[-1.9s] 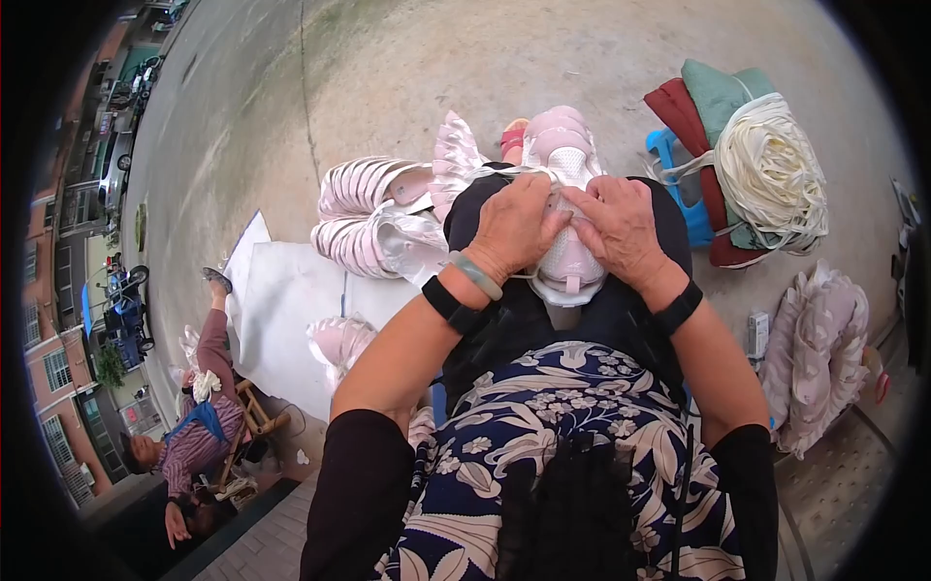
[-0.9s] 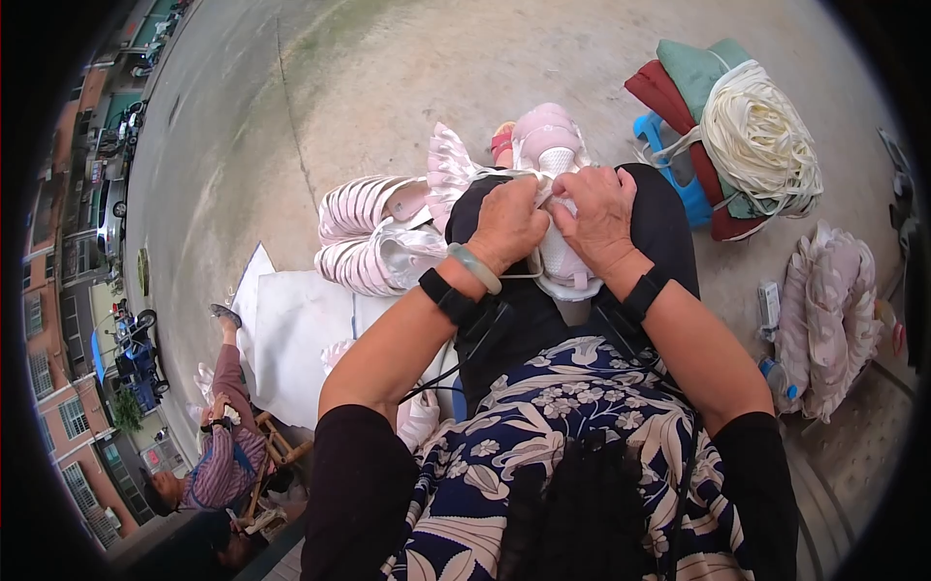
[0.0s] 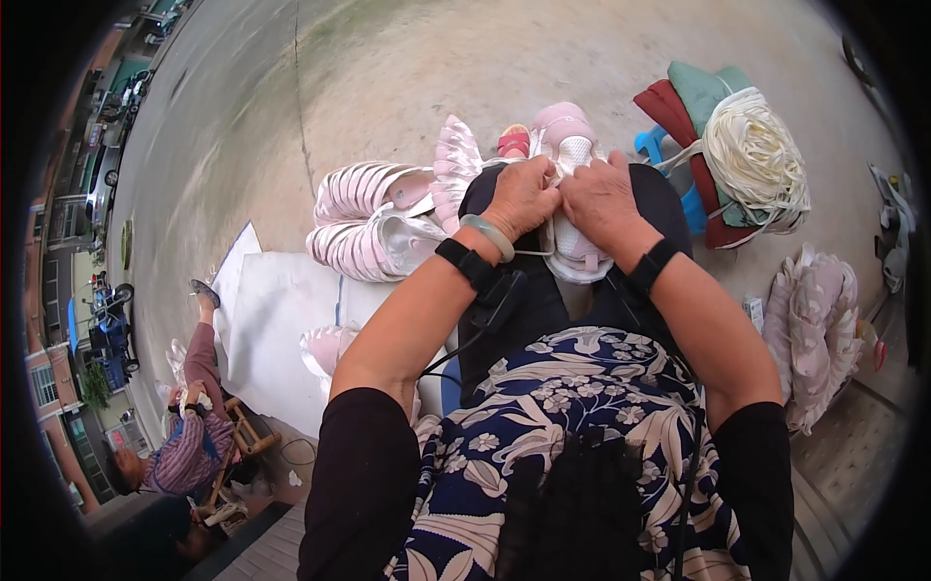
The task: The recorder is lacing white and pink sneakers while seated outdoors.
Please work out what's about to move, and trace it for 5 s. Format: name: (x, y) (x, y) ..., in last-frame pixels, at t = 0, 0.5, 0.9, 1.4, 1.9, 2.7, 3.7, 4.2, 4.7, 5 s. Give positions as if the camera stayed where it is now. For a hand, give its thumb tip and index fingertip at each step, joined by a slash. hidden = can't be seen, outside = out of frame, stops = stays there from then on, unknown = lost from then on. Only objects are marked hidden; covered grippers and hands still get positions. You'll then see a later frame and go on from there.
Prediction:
pink and white sneaker upper: (569, 203) (574, 201) (578, 198) (576, 196) (573, 199) (572, 197) (575, 197) (577, 197) (589, 194) (585, 196)
white shoelace: (557, 177) (613, 213) (610, 211) (589, 196) (596, 211) (584, 187) (597, 182) (596, 179) (610, 181) (609, 183)
left hand: (553, 190)/(551, 179) (546, 190)/(536, 156) (558, 176)/(569, 155) (554, 175)/(561, 170) (537, 154)/(535, 150) (566, 175)/(541, 139) (590, 186)/(541, 124) (584, 184)/(541, 121) (592, 179)/(559, 122) (591, 186)/(588, 186)
right hand: (571, 193)/(577, 197) (744, 361)/(749, 367) (681, 248)/(689, 240) (614, 228)/(617, 213) (657, 259)/(657, 262) (593, 208)/(606, 165) (607, 199)/(612, 173) (612, 193)/(605, 179) (621, 187)/(606, 172) (617, 189)/(600, 172)

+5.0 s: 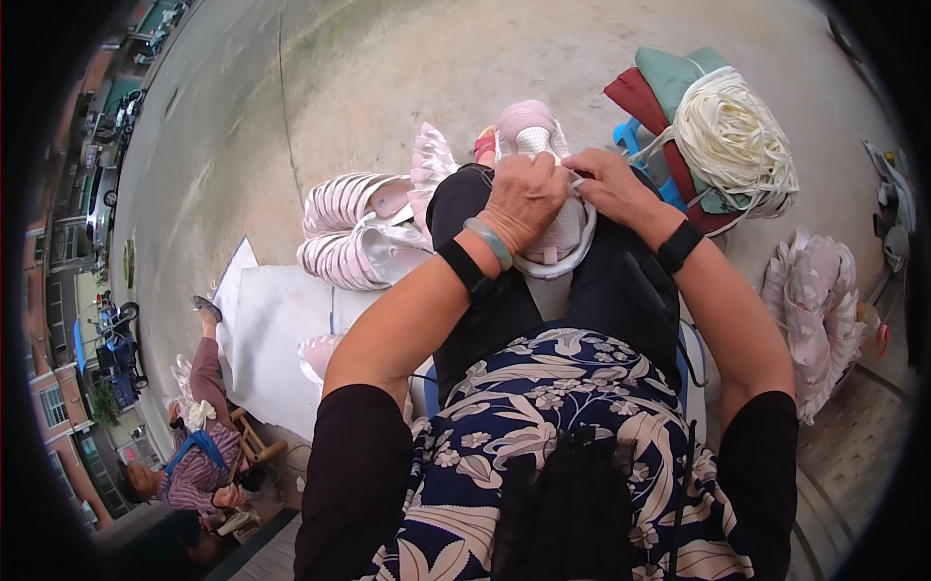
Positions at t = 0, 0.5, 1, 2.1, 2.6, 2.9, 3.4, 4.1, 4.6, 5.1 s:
pink and white sneaker upper: (544, 195) (545, 197) (546, 194) (541, 191) (531, 184) (538, 174) (525, 193) stops
white shoelace: (572, 179) (573, 177) (566, 203) (560, 188) (553, 199) (578, 174) (595, 176) (525, 180) (527, 180) (518, 184)
left hand: (553, 184)/(549, 184) (554, 179)/(548, 178) (540, 179)/(534, 181) (539, 241)/(529, 242) (582, 209)/(564, 182) (589, 188)/(586, 188) (556, 244)/(549, 239) (376, 293)/(377, 290) (374, 294)/(373, 294) (324, 292)/(327, 290)
right hand: (581, 184)/(563, 168) (571, 187)/(561, 175) (584, 252)/(585, 236) (598, 210)/(594, 206) (554, 249)/(542, 243) (596, 223)/(584, 212) (653, 191)/(641, 174) (618, 190)/(619, 185) (554, 160)/(557, 151) (554, 162)/(563, 154)

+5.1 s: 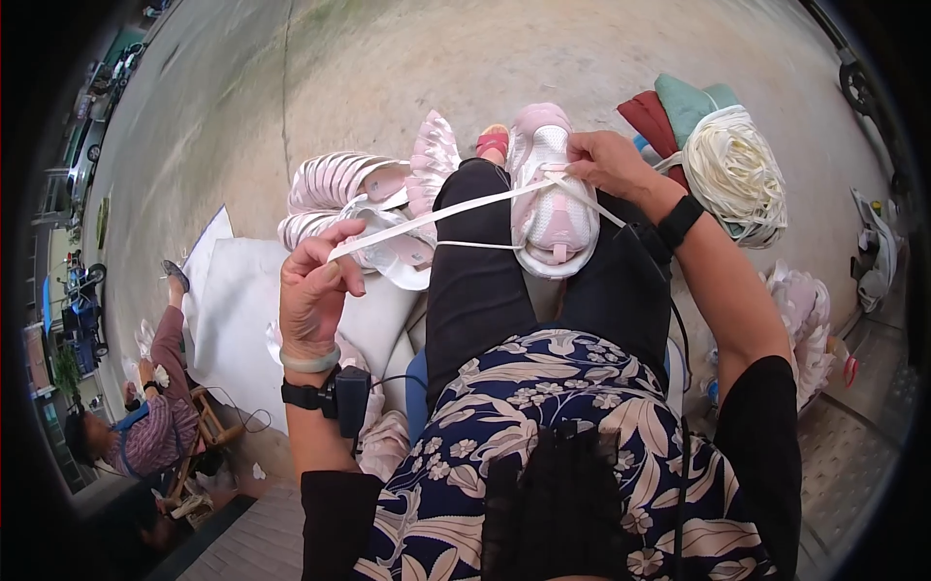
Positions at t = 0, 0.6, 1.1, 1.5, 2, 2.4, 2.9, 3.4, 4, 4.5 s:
left hand: (333, 267)/(335, 265) (350, 265)/(355, 266) (332, 272)/(336, 281) (327, 258)/(331, 268) (220, 312)/(232, 325) (223, 344)/(237, 357) (229, 336)/(243, 348) (237, 334)/(251, 346) (233, 344)/(243, 356) (223, 366)/(237, 369)
right hand: (574, 168)/(582, 161) (597, 136)/(592, 137) (618, 162)/(617, 167) (614, 163)/(615, 172) (586, 150)/(579, 156) (575, 155)/(567, 159) (582, 167)/(575, 162) (587, 152)/(586, 143) (583, 163)/(580, 157) (603, 204)/(600, 194)

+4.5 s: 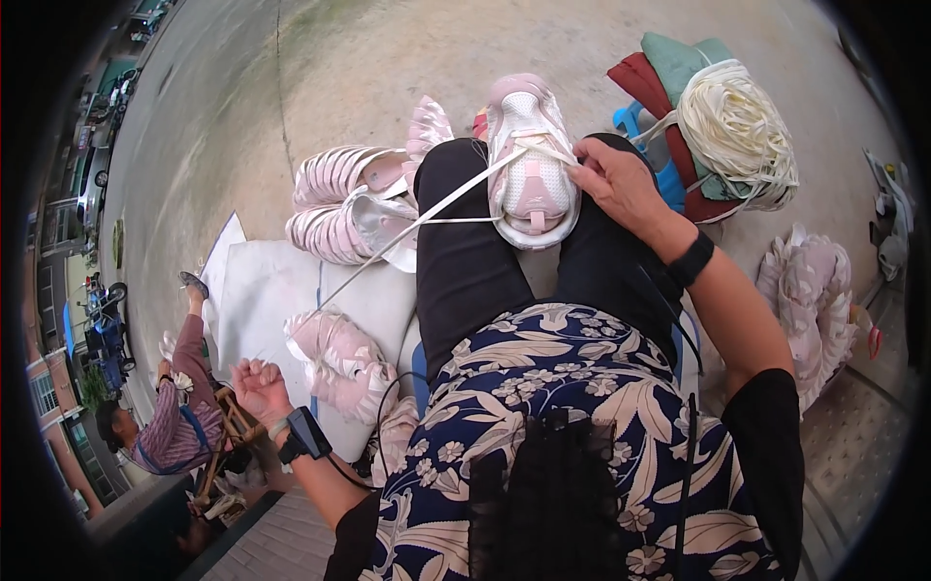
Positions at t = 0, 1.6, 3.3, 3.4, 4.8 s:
white shoelace: (524, 150) (514, 166) (504, 162) (497, 138) (548, 190)
left hand: (231, 367)/(244, 368) (370, 169)/(382, 172) (495, 164)/(487, 164) (502, 157)/(488, 146) (616, 311)/(594, 311)

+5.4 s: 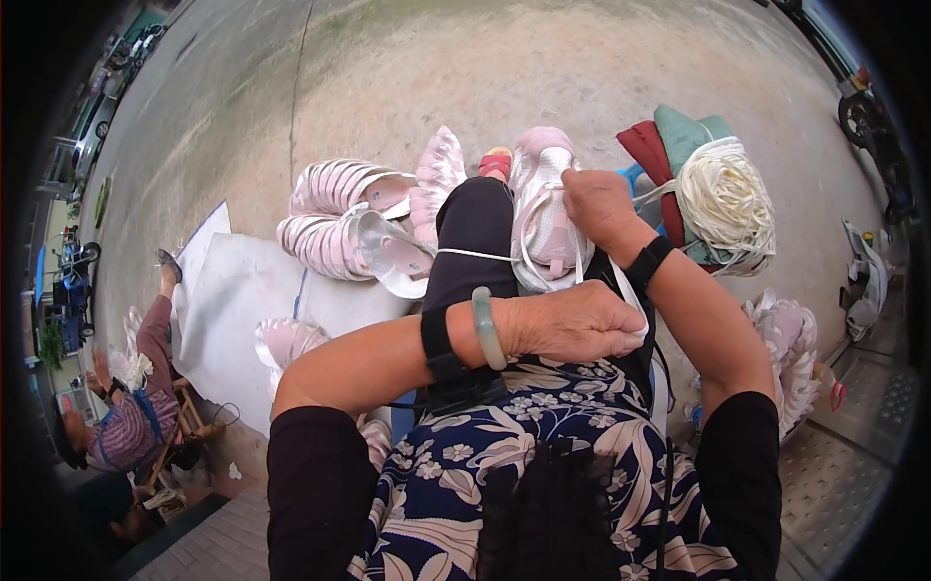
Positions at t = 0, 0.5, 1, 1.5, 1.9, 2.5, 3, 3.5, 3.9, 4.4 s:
white shoelace: (577, 254) (580, 257) (578, 264) (583, 264) (580, 270) (580, 260) (589, 256) (573, 243) (566, 248) (562, 240)
left hand: (640, 345)/(610, 344) (640, 355)/(608, 350) (626, 359)/(603, 356) (636, 364)/(613, 357) (632, 360)/(608, 353) (631, 367)/(614, 360) (625, 371)/(611, 362) (622, 363)/(613, 356) (625, 359)/(613, 354) (636, 345)/(615, 343)
right hand: (572, 192)/(575, 191) (558, 193)/(559, 192) (553, 191)/(556, 187) (553, 190)/(553, 188) (542, 189)/(546, 192) (543, 181)/(539, 177) (550, 184)/(550, 185) (591, 169)/(594, 168) (560, 197)/(559, 195) (596, 158)/(596, 167)

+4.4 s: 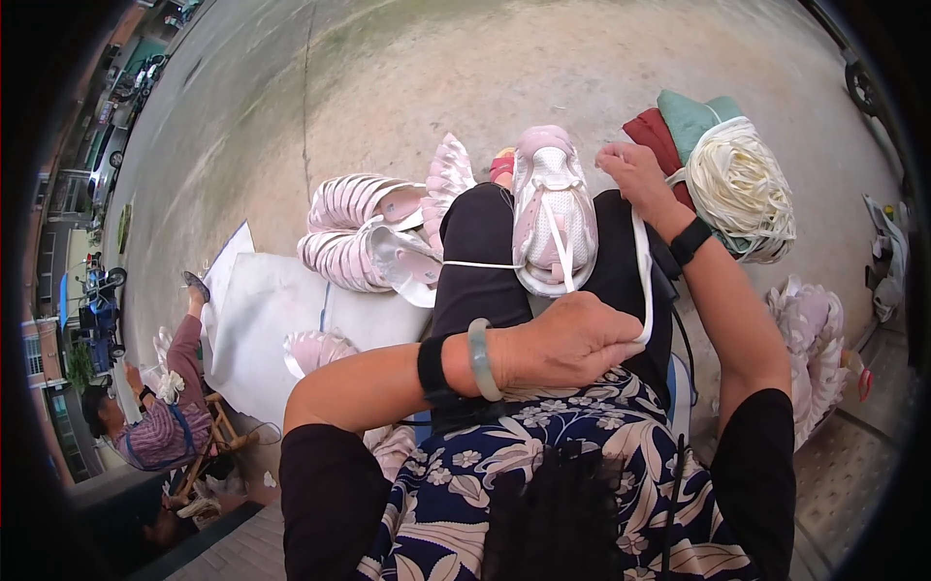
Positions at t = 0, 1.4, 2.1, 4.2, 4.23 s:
white shoelace: (561, 244) (590, 248) (592, 244) (583, 309) (584, 312)
left hand: (636, 350)/(615, 349) (656, 409)/(618, 403) (666, 416)/(639, 396) (541, 282)/(550, 265) (542, 280)/(550, 261)
right hand: (595, 154)/(596, 164) (616, 249)/(625, 230) (564, 238)/(563, 207) (567, 247)/(552, 248) (566, 256)/(550, 258)

